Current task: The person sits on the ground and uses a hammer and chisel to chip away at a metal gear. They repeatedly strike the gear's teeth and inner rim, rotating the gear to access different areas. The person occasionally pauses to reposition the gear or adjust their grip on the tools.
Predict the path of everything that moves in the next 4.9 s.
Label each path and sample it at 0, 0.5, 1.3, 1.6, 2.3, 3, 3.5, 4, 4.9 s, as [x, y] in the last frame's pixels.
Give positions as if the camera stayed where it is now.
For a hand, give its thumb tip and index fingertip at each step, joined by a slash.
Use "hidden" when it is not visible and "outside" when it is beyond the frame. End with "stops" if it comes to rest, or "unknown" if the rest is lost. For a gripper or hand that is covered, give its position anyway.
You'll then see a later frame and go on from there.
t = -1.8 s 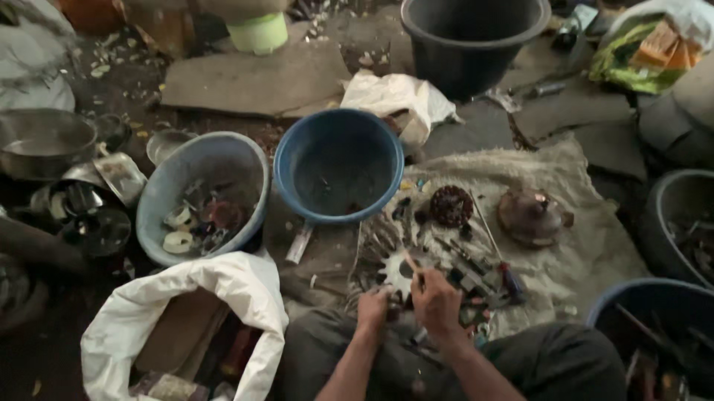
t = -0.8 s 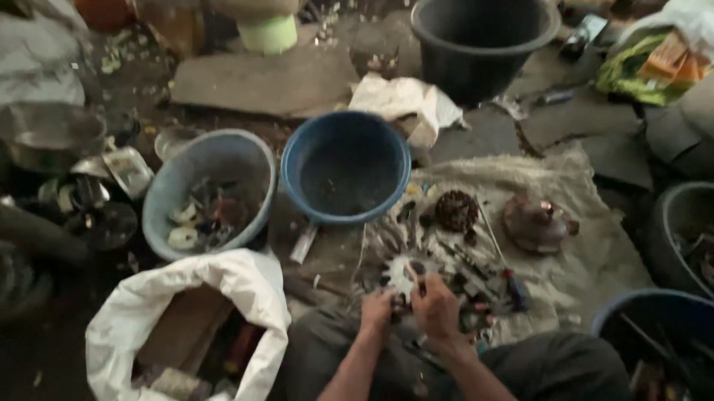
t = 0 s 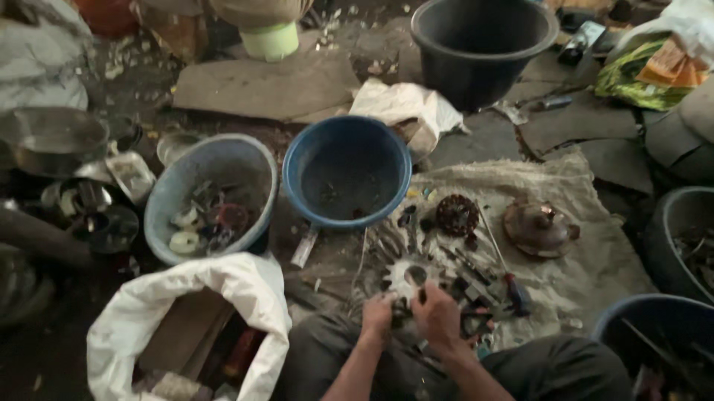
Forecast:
short copper strip: [414, 284] [407, 299] [396, 304] hidden hidden [419, 280] [418, 292] [412, 272] [404, 286]
coiled metal heating element: [359, 306] [361, 306] [360, 303] [365, 298] [379, 284] [384, 295] stops
left hand: [394, 292]/[400, 294] [394, 294]/[400, 299] [392, 308]/[387, 309] [365, 293]/[361, 294] [382, 273]/[382, 269] [354, 262]/[354, 260] [361, 265]/[363, 268] [364, 268]/[366, 268] [400, 292]/[406, 285]
right hand: [414, 293]/[422, 293] [409, 301]/[418, 303] [477, 274]/[459, 274] [492, 275]/[478, 281] [435, 275]/[440, 259] [414, 279]/[420, 277] [421, 285]/[427, 284] [421, 276]/[424, 276] [404, 290]/[402, 288]

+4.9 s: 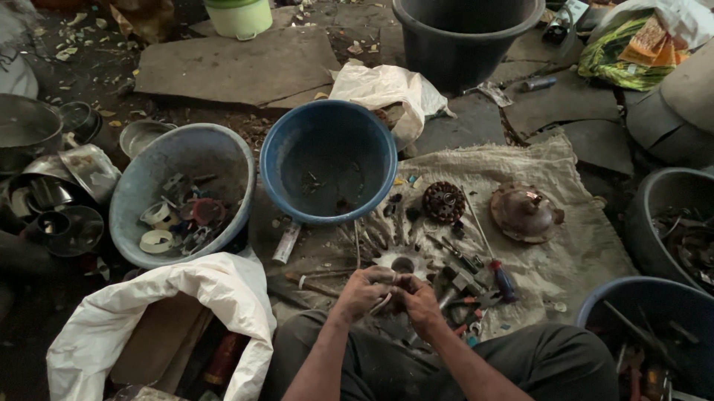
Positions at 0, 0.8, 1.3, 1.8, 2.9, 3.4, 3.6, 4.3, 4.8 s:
short copper strip: [394, 281] [397, 282] [398, 280] [398, 287] [334, 181] hidden hidden hidden hidden
left hand: [390, 287]/[396, 279] [369, 268]/[374, 272] [370, 266]/[371, 264] [375, 262]/[382, 268] [367, 262]/[374, 263] [361, 267]/[354, 258] [394, 292]/[382, 286] [327, 285]/[323, 279] [336, 274]/[329, 267]
right hand: [394, 285]/[392, 283] [398, 284]/[391, 280] [393, 284]/[392, 275] [388, 284]/[390, 275] [371, 206]/[376, 196] [453, 299]/[456, 289] [425, 320]/[430, 301] [414, 327]/[421, 312] [412, 322]/[421, 313]

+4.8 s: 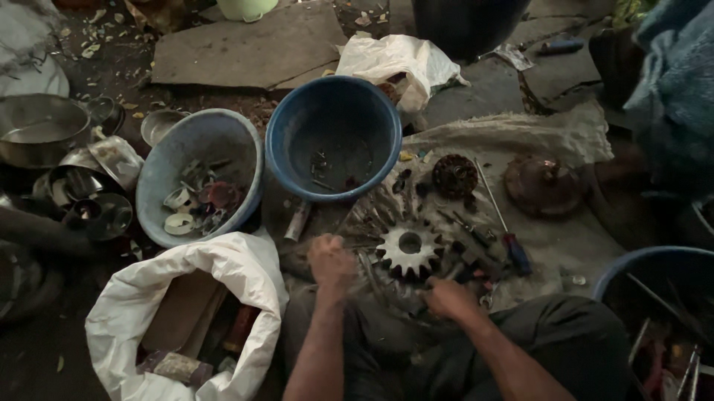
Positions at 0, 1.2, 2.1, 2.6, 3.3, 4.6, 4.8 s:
hammer: [455, 274] [455, 274] [455, 274] [455, 274] [455, 278] [388, 246] [431, 202]
coiled metal heating element: hidden [347, 271] [311, 268] stops
thin metal rod: hidden hidden [445, 204] [424, 245] [387, 256] [387, 251] [387, 250]
left hand: [345, 247]/[339, 241] [344, 236]/[342, 239] [367, 231]/[365, 225] [403, 258]/[406, 258] [385, 252]/[384, 258] [388, 261]/[389, 266] [387, 256]/[387, 261]
right hand: [422, 294]/[432, 286] [434, 298]/[439, 294] [444, 206]/[438, 206] [430, 248]/[428, 241] [446, 253]/[446, 259] [414, 268]/[421, 267] [449, 251]/[449, 246]

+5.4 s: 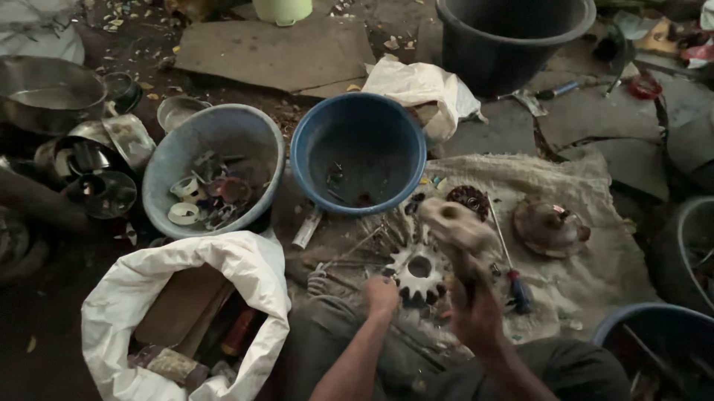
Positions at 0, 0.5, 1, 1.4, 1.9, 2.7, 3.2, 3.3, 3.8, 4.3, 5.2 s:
hammer: [460, 237] [430, 255] [421, 260] [412, 286] [465, 286] [418, 279] [418, 283] [422, 284] [416, 281] [529, 274] [603, 287]
right hand: [450, 287]/[455, 273] [438, 299]/[447, 287] [438, 301]/[443, 297] [425, 312]/[434, 305] [433, 293]/[438, 289] [428, 300]/[440, 310] [434, 320]/[442, 325] [435, 312]/[443, 319] [428, 303]/[444, 310] [462, 294]/[462, 287] [480, 287]/[476, 283]

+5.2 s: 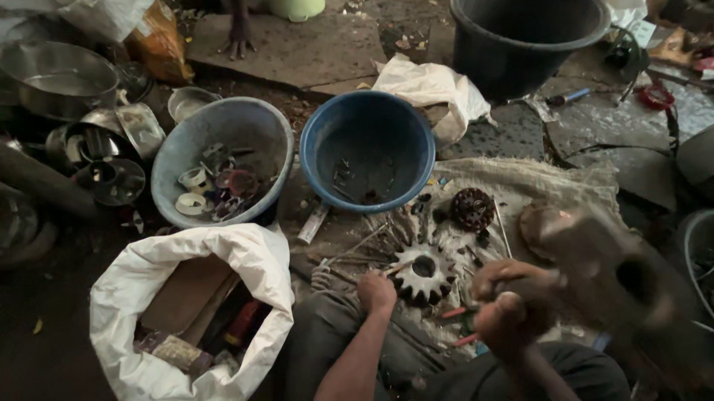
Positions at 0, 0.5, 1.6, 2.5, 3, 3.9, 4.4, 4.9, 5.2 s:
hammer: [608, 284] [496, 226] [430, 268] [555, 239] [429, 270] [509, 256] [451, 231] [428, 242] [408, 257]
right hand: [483, 281]/[479, 276] [452, 282]/[450, 287] [427, 293]/[437, 314] [486, 278]/[474, 278] [436, 304]/[445, 326] [475, 300]/[466, 291] [453, 284]/[449, 292] [438, 290]/[444, 295] [416, 292]/[423, 302]

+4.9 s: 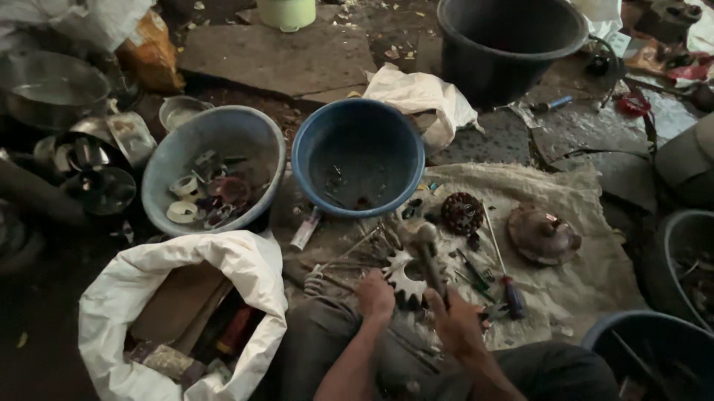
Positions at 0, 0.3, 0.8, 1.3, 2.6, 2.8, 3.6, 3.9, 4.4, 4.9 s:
hammer: [423, 247] [403, 263] [415, 251] [405, 258] [436, 238] [444, 242] [425, 249] [417, 271] [418, 267] [416, 253]
left hand: [381, 285]/[381, 291] [379, 283]/[378, 277] [385, 279]/[385, 277] [381, 274]/[377, 274] [386, 283]/[387, 290] [387, 279]/[387, 278] [387, 277]/[388, 274] [381, 274]/[383, 288] stops
right hand: [433, 294]/[439, 299] [412, 297]/[419, 308] [421, 292]/[421, 309] [415, 294]/[422, 312] [440, 286]/[439, 298] [441, 283]/[436, 285] [435, 290]/[439, 304] [425, 298]/[435, 321] [423, 299]/[443, 311] [431, 297]/[441, 320]

